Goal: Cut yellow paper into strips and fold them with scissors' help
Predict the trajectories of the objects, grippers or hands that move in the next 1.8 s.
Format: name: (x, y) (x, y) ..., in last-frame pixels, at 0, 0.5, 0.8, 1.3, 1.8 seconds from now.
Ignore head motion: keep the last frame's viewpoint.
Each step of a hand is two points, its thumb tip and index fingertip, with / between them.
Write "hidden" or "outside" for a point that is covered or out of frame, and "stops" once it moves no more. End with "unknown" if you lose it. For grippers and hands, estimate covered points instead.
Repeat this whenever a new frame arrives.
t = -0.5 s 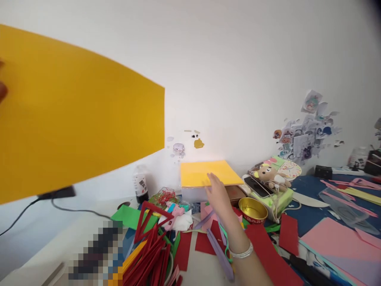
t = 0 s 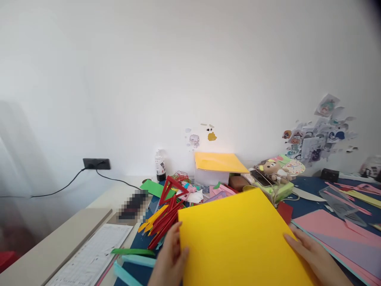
yellow paper sheet: (238, 242) (249, 250) (254, 242) stops
bunch of folded red paper strips: (167, 220) (178, 220) (180, 220) (177, 221) (172, 224)
left hand: (187, 244)/(186, 223) (170, 228)/(171, 220) (167, 219)/(171, 216) (168, 211)/(170, 220) (170, 214)/(170, 215)
right hand: (281, 228)/(276, 225) (286, 252)/(284, 244) (206, 231)/(201, 228) (186, 227)/(189, 215) (176, 226)/(170, 225)

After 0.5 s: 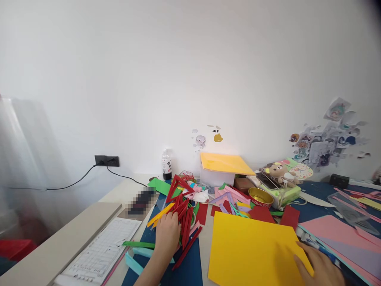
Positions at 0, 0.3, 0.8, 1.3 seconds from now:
yellow paper sheet: (255, 251) (260, 244) stops
bunch of folded red paper strips: (184, 218) (186, 217) (182, 214) (176, 214)
left hand: (178, 223)/(179, 216) (175, 215)/(179, 213) (178, 207)/(179, 216) (180, 209)/(179, 211)
right hand: (293, 253)/(292, 246) (214, 228)/(209, 225) (193, 224)/(195, 212) (185, 221)/(179, 220)

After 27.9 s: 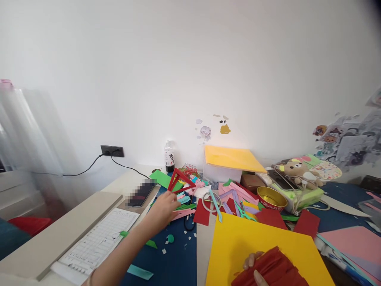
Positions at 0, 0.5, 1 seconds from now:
left hand: (178, 222)/(181, 221) (168, 231)/(173, 233) (174, 224)/(178, 228)

